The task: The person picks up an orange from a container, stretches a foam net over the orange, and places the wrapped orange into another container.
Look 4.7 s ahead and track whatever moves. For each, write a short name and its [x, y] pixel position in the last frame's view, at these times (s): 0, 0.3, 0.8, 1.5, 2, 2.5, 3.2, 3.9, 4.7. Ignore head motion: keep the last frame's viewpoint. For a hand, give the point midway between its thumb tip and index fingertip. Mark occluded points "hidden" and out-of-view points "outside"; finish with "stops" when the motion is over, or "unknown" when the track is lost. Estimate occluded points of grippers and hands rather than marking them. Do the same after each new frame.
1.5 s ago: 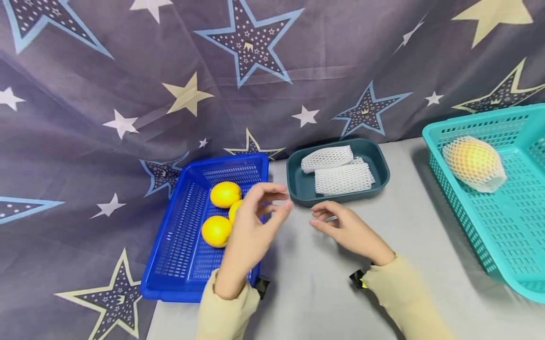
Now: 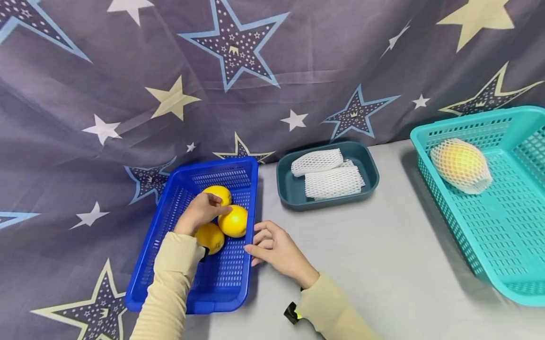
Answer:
orange: [233, 221] [233, 221] [234, 222] [226, 215] [218, 210] [225, 219] [237, 215] [280, 220] [321, 224]
left hand: [221, 205] [227, 209] [229, 213] [222, 206] [220, 199] [232, 206] [244, 204] [283, 209] [316, 218]
right hand: [242, 237] [242, 237] [242, 237] [241, 238] [251, 224] [247, 214] [258, 210] [293, 216] [322, 223]

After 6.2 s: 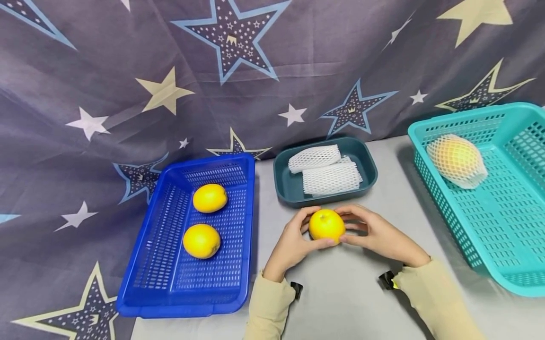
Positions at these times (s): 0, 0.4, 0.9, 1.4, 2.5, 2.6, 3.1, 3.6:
white foam net sleeve: [330, 178] [330, 178] [330, 178] [327, 180] [326, 179] [325, 179] [321, 174] [318, 190]
right hand: [328, 225] [329, 216] [327, 177] [334, 173] [332, 173] [332, 171] [332, 170] [328, 188]

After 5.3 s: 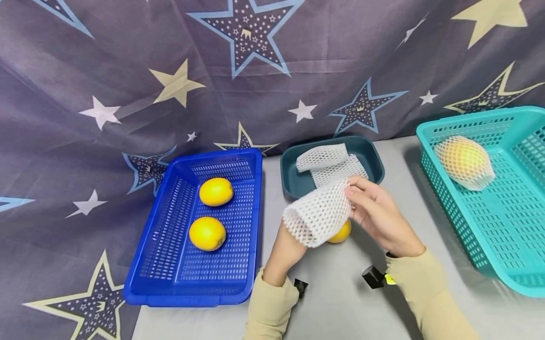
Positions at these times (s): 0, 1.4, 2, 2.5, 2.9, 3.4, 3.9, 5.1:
orange: [340, 231] [334, 222] [334, 222] [334, 222] [332, 221] [333, 222] [333, 223] [336, 209]
white foam net sleeve: [319, 213] [336, 220] [334, 223] [331, 219] [332, 218] [332, 219] [332, 223] [334, 206]
left hand: [311, 207] [308, 206] [307, 211] [302, 209] [313, 213] [321, 218] [321, 227] [321, 206]
right hand: [334, 189] [332, 201] [335, 205] [340, 202] [332, 213] [331, 217] [333, 224] [333, 200]

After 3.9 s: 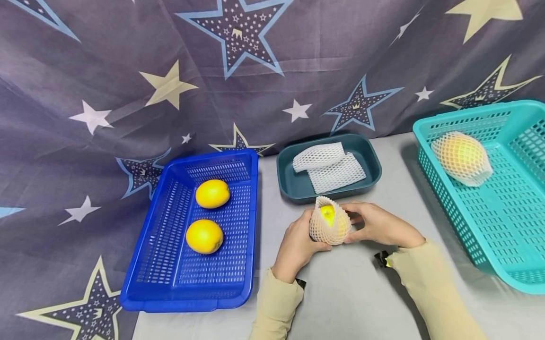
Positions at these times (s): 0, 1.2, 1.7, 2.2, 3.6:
orange: [330, 223] [333, 209] [331, 210] [340, 206] [448, 196]
white foam net sleeve: [330, 223] [331, 206] [330, 208] [339, 204] [445, 195]
left hand: [318, 227] [317, 206] [317, 207] [325, 205] [423, 200]
right hand: [331, 224] [330, 200] [327, 201] [334, 196] [430, 182]

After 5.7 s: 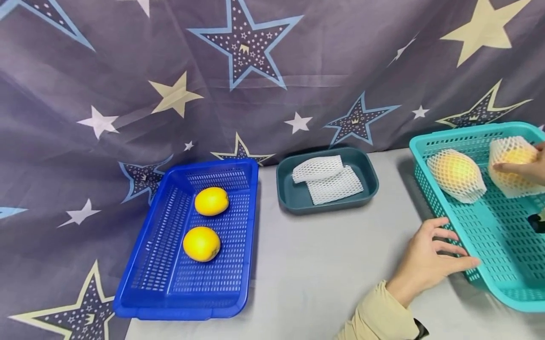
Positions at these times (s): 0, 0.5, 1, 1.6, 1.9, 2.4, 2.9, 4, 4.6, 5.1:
left hand: [452, 235] [451, 235] [451, 235] [440, 232] [422, 227] [385, 219] [338, 217] [249, 214] [219, 241] [188, 219]

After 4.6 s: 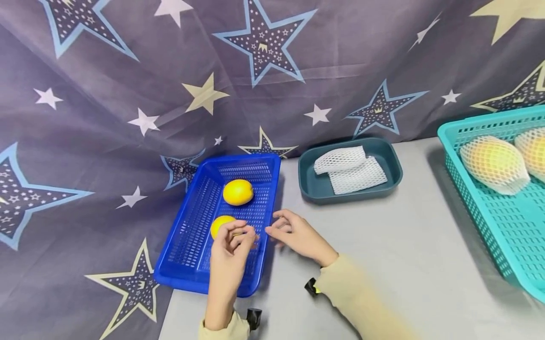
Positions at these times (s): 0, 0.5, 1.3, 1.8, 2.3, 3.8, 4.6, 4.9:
orange: [223, 227] [223, 227] [231, 228] [232, 225] [231, 224] [270, 219] [289, 217] [303, 213]
left hand: [242, 225] [216, 205] [221, 219] [226, 213] [228, 218] [265, 217] [284, 211] [293, 208]
right hand: [263, 222] [261, 219] [262, 218] [262, 218] [262, 218] [275, 206] [283, 208] [300, 205]

